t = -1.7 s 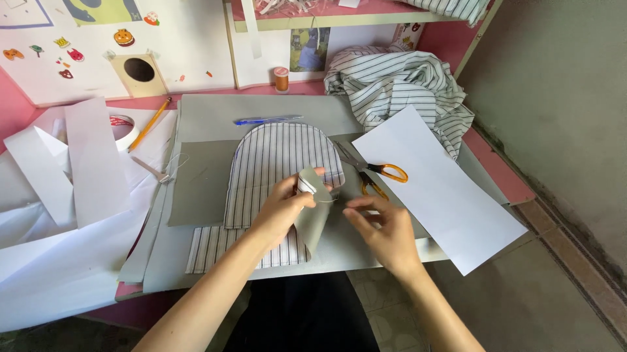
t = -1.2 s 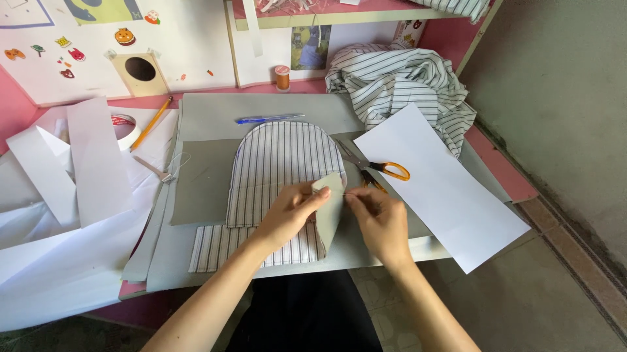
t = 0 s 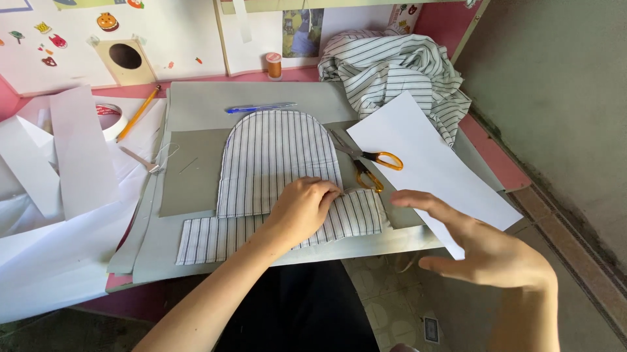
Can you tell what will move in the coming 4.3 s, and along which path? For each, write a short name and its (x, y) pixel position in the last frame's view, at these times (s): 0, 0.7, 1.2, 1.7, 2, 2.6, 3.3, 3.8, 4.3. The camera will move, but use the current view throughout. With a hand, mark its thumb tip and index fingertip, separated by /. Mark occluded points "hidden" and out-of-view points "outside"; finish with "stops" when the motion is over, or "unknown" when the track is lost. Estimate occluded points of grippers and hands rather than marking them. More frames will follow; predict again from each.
arch-shaped striped fabric piece: (277, 162) (290, 170) (284, 150) (288, 160) (288, 170) (287, 176) stops
rectangular striped fabric strip: (289, 233) (294, 240) (299, 238) (303, 237) (303, 237) (294, 235) (294, 236) (291, 236) (287, 235)
long thin thread: (407, 264) (376, 275) (356, 282) (317, 280) (311, 284) (309, 282) (307, 283) stops
left hand: (335, 193)/(341, 191) (338, 207)/(344, 210) (324, 172)/(325, 170) (329, 183)/(334, 184) (333, 197)/(336, 199) (328, 199)/(337, 204) (328, 203)/(332, 209) (333, 207)/(330, 215) (333, 210)/(332, 213)
right hand: (422, 263)/(389, 202) (352, 223)/(360, 201) (355, 228)/(360, 237) (351, 203)/(351, 196) (347, 200)/(347, 198) (351, 208)/(349, 206) (368, 197)/(366, 194) (366, 210)/(359, 197) (377, 172)/(372, 179)

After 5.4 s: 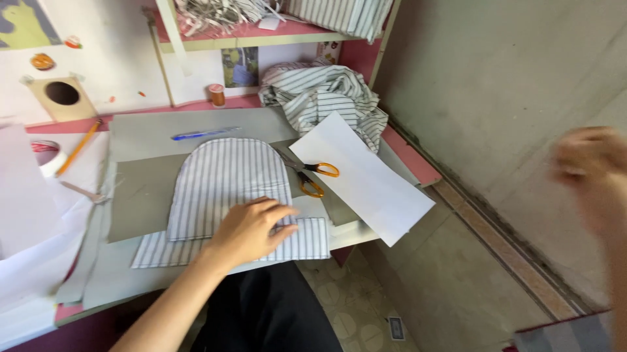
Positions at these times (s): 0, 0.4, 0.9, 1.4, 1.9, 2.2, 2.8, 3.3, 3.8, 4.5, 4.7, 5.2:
arch-shaped striped fabric piece: (231, 186) (231, 186) (231, 186) (231, 186) (231, 186) (235, 180) (234, 160) (189, 142) (211, 220) (214, 206) (212, 208) (211, 211)
rectangular striped fabric strip: (235, 248) (235, 248) (235, 248) (235, 248) (235, 248) (235, 248) (252, 240) (283, 223) stops
long thin thread: hidden hidden (227, 120) (244, 125) (258, 130) (265, 132) stops
left hand: (296, 227)/(298, 211) (291, 178)/(311, 185) (45, 116)/(48, 121) (113, 138)/(101, 104) (281, 218)/(278, 220) (282, 210)/(279, 223) (206, 129)/(207, 128) (225, 133)/(214, 140) (210, 144)/(211, 156) (218, 159)/(220, 164) (219, 163)/(218, 161) (210, 154)/(215, 169)
right hand: (564, 143)/(566, 155) (315, 141)/(313, 144) (347, 115)/(347, 113) (296, 130)/(296, 120) (313, 198)/(305, 193) (311, 206)/(307, 202) (294, 221)/(292, 217) (250, 108)/(216, 141) (218, 140)/(213, 145) (220, 152)/(220, 161) (216, 151)/(219, 160) (215, 156)/(216, 162)

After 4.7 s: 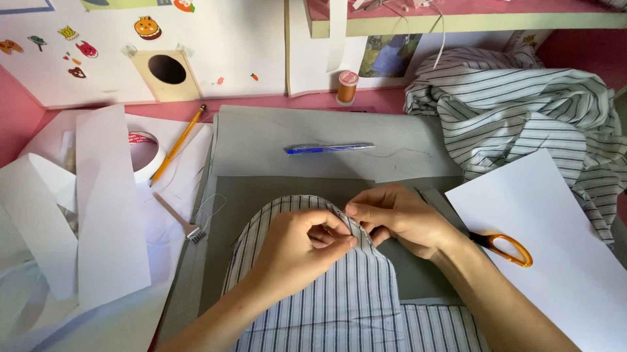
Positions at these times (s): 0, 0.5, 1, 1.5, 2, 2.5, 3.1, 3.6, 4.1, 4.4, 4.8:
arch-shaped gray fabric piece: hidden hidden (368, 265) (367, 267) hidden hidden (371, 267) (371, 259) (371, 256) (354, 238) (354, 227)
left hand: (354, 243)/(351, 237) (341, 222)/(341, 241) (344, 234)/(346, 237) (346, 237)/(347, 243) (350, 238)/(351, 247) (346, 239)/(349, 246) (345, 237)/(346, 251) (344, 239)/(347, 250) (344, 237)/(346, 249) (338, 238)/(336, 250) (338, 243)/(334, 255)
right hand: (347, 210)/(346, 220) (344, 218)/(341, 222) (348, 234)/(343, 235) (340, 229)/(344, 245) (346, 228)/(340, 242) (345, 226)/(349, 244) (344, 226)/(345, 246) (344, 231)/(345, 239) (344, 224)/(337, 231) (347, 212)/(343, 217) (360, 218)/(355, 212)

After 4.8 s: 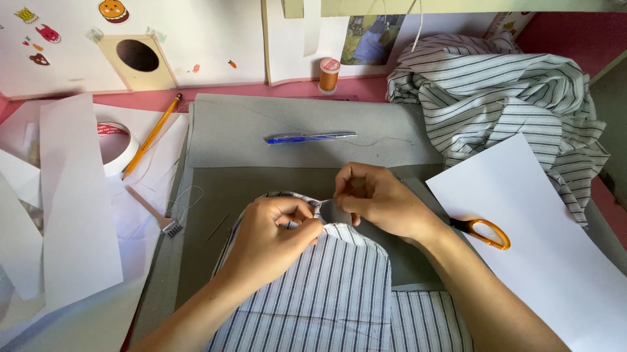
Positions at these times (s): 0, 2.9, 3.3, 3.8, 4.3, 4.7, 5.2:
arch-shaped striped fabric piece: (307, 284) hidden outside (154, 333) (162, 326) (163, 329) (170, 333)
arch-shaped gray fabric piece: (335, 214) (315, 254) (314, 265) stops
right hand: (341, 205)/(336, 199) (366, 184)/(367, 178) (343, 194)/(338, 178) (276, 230)/(264, 199) (273, 226)/(261, 197) stops

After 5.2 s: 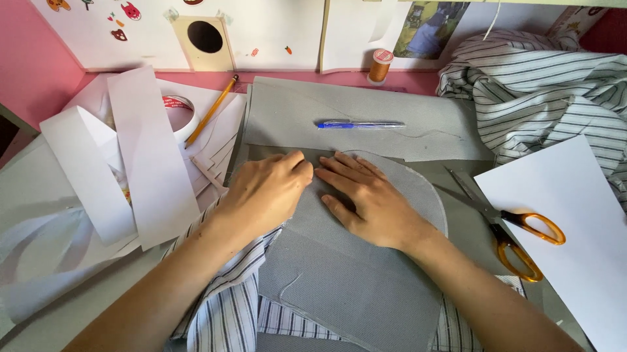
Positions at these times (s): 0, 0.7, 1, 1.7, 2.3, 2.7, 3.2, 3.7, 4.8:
arch-shaped striped fabric piece: (225, 288) (225, 295) (233, 286) (232, 290) (227, 295) (237, 335) outside (235, 342) (211, 331)
left hand: (296, 181)/(297, 185) (297, 183)/(297, 187) (292, 183)/(301, 189) (295, 184)/(300, 191) (282, 202)/(282, 203) (255, 247)/(257, 250) (127, 348)/outside (259, 306)/(207, 320) (236, 315)/(216, 334)

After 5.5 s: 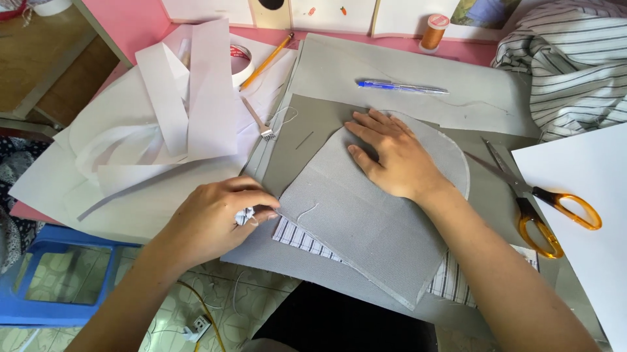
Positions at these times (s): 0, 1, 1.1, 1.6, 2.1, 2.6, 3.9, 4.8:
arch-shaped striped fabric piece: (244, 216) (244, 215) (246, 213) (260, 229) (254, 212) (270, 222) (271, 223) (266, 221)
left hand: (268, 214)/(275, 211) (268, 215)/(273, 209) (267, 214)/(269, 215) (245, 222)/(262, 213) (265, 213)/(265, 216) (251, 216)/(268, 212) (247, 218)/(266, 213) (248, 219)/(271, 211)

